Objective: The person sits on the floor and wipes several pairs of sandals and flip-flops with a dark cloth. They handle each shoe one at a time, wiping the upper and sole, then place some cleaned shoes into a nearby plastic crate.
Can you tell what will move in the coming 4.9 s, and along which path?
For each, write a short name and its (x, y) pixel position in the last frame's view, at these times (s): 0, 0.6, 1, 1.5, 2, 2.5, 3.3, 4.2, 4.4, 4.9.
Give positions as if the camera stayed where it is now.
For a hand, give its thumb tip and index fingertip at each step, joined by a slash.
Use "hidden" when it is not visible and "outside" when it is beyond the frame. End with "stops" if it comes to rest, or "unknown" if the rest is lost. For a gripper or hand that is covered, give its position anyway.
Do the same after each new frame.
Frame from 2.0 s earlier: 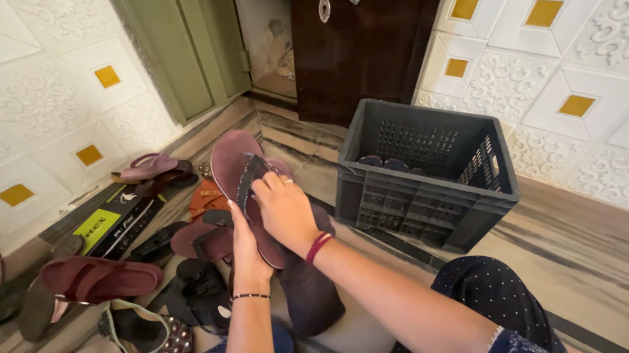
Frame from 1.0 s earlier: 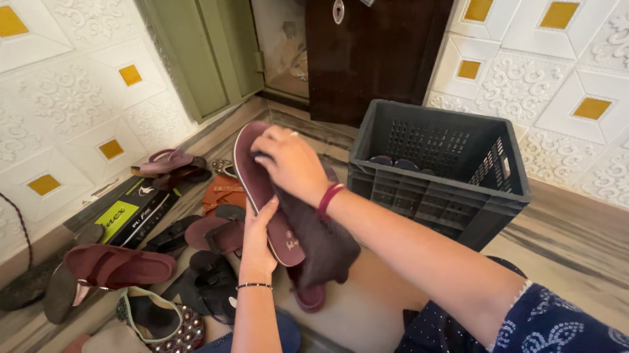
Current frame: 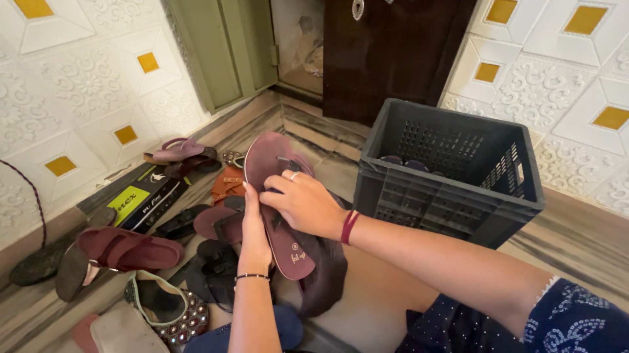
maroon flip-flop with black strap: (278, 206) (283, 219) (281, 216) (280, 219) (283, 218) (281, 209) (297, 164) outside hidden hidden
dark cloth: (324, 265) (335, 262) (337, 267) (340, 272) (343, 265) (330, 243) (359, 230) outside outside outside
left hand: (243, 184)/(272, 175) (237, 189)/(258, 174) (251, 188)/(259, 171) (242, 188)/(257, 177) (246, 188)/(258, 179) (266, 184)/(250, 167) (269, 131)/(256, 119) unknown
right hand: (276, 206)/(264, 200) (268, 201)/(257, 193) (275, 186)/(266, 176) (271, 199)/(262, 187) (274, 197)/(265, 186) (292, 157)/(294, 155) (316, 133)/(317, 132) outside outside unknown

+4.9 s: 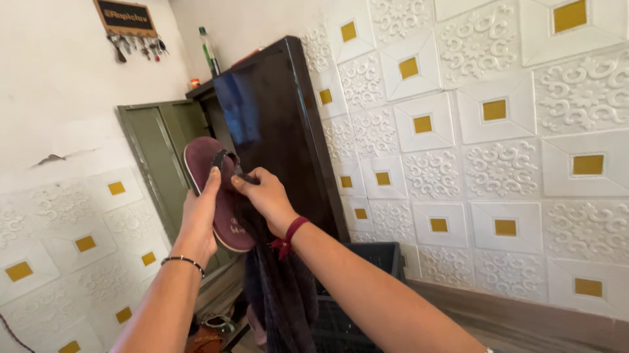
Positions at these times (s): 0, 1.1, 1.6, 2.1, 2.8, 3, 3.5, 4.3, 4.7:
maroon flip-flop with black strap: (222, 194) (221, 175) (205, 211) (203, 230) (214, 240) (218, 238) (206, 253) (217, 263) (222, 255)
dark cloth: (280, 284) (274, 240) (246, 269) (243, 282) (241, 296) (246, 300) (230, 313) (248, 312) (242, 311)
left hand: (214, 169)/(215, 173) (207, 171)/(225, 168) (186, 217)/(211, 211) (187, 234)/(210, 225) (197, 242)/(221, 239) (204, 241)/(223, 239) (195, 256)/(208, 250) (217, 264)/(212, 264) (210, 254)/(220, 246)
right hand: (235, 179)/(240, 187) (234, 183)/(237, 180) (216, 221)/(219, 217) (213, 241)/(212, 237) (218, 262)/(219, 258) (224, 249)/(228, 245) (208, 274)/(216, 268) (236, 271)/(241, 265) (226, 276)/(229, 269)

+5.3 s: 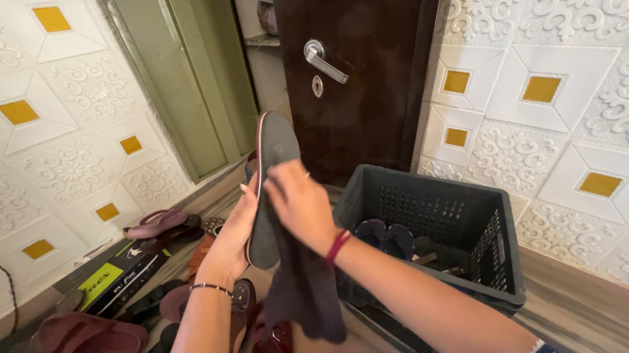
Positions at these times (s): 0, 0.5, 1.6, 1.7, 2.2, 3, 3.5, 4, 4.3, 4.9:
maroon flip-flop with black strap: (269, 188) (263, 194) (256, 211) (253, 208) (265, 207) (251, 221) (251, 225) (250, 237) (249, 236) (249, 241)
dark cloth: (305, 279) (309, 274) (305, 281) (310, 293) (303, 286) (302, 305) (304, 308) (302, 270) (324, 255) (314, 291)
left hand: (244, 182)/(264, 168) (245, 187)/(259, 176) (233, 201)/(251, 194) (216, 206)/(248, 199) (249, 209)/(257, 204) (243, 210)/(242, 204) (235, 201)/(239, 201) (238, 214)/(233, 207) (239, 217)/(229, 203) (249, 227)/(238, 205)
right hand: (267, 188)/(271, 176) (255, 167)/(258, 161) (250, 208)/(253, 202) (248, 224)/(249, 216) (267, 183)/(269, 175) (260, 228)/(263, 215) (260, 222)/(266, 217) (270, 168)/(278, 165) (276, 170)/(282, 169) (254, 198)/(259, 193)

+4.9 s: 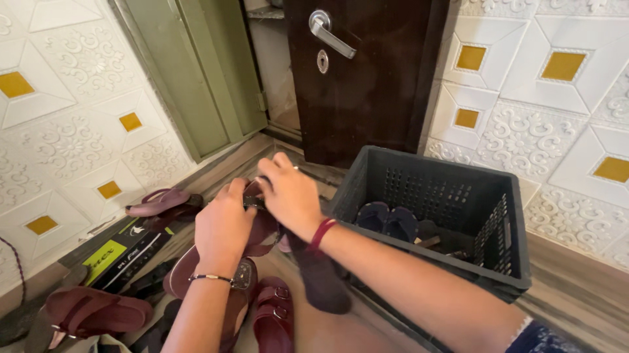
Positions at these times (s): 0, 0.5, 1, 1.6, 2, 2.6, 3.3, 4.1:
maroon flip-flop with black strap: (254, 224) (248, 214) (277, 216) (348, 171) (392, 153) (393, 181) (402, 195) (429, 231)
dark cloth: (318, 273) (299, 288) (323, 285) stops
left hand: (253, 209)/(242, 187) (234, 192)/(220, 182) (262, 196)/(256, 183) (330, 164)/(318, 139) (377, 139)/(368, 136) (374, 183)/(372, 172) (381, 202)/(379, 192) (415, 218)/(414, 221)
right hand: (259, 179)/(263, 175) (270, 214)/(274, 205) (293, 202)/(304, 178) (372, 162)/(373, 152) (405, 139)/(408, 125) (402, 184)/(409, 167) (412, 199)/(414, 184) (435, 210)/(430, 211)

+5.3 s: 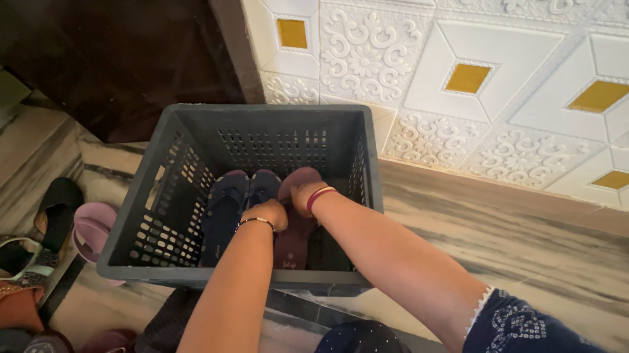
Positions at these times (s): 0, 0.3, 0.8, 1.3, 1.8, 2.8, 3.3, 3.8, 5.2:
dark cloth: (169, 324) (169, 324) (169, 324) (169, 324) (169, 324) (169, 324) outside outside outside
left hand: (278, 222)/(275, 214) (278, 221)/(275, 214) (248, 206)/(247, 201) (59, 292)/(62, 275) outside outside outside outside outside/(40, 338)
right hand: (288, 196)/(288, 196) (294, 201)/(293, 200) (265, 203)/(260, 196) (82, 280)/(72, 264) outside (161, 343)/(153, 334) outside outside outside/(11, 345)

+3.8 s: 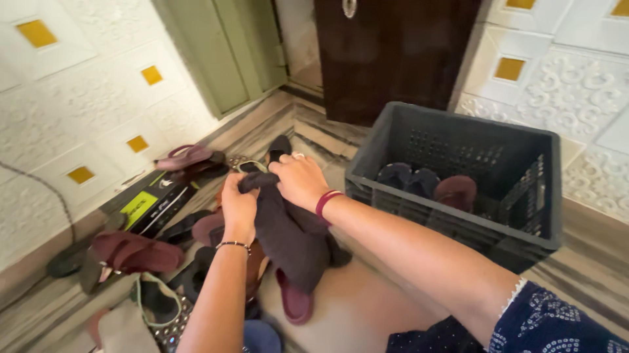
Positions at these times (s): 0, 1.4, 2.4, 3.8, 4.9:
dark cloth: (293, 235) (320, 227) (320, 228) (313, 209) (268, 184)
maroon flip-flop with black strap: (208, 229) (208, 229) (208, 229) (208, 229) (217, 220)
studded flat shoe with pale green trim: (248, 167) (248, 167) (248, 167) (273, 184) (263, 177)
dark grey flip-flop: (235, 205) (235, 205) (225, 199) (178, 258) (178, 258)
left hand: (259, 188)/(252, 180) (279, 215)/(273, 199) (239, 233)/(241, 235) (284, 227)/(281, 223) (238, 237)/(214, 228)
right hand: (283, 185)/(278, 174) (276, 188)/(279, 187) (286, 182)/(283, 183) (292, 172)/(281, 173) (230, 218)/(233, 219)

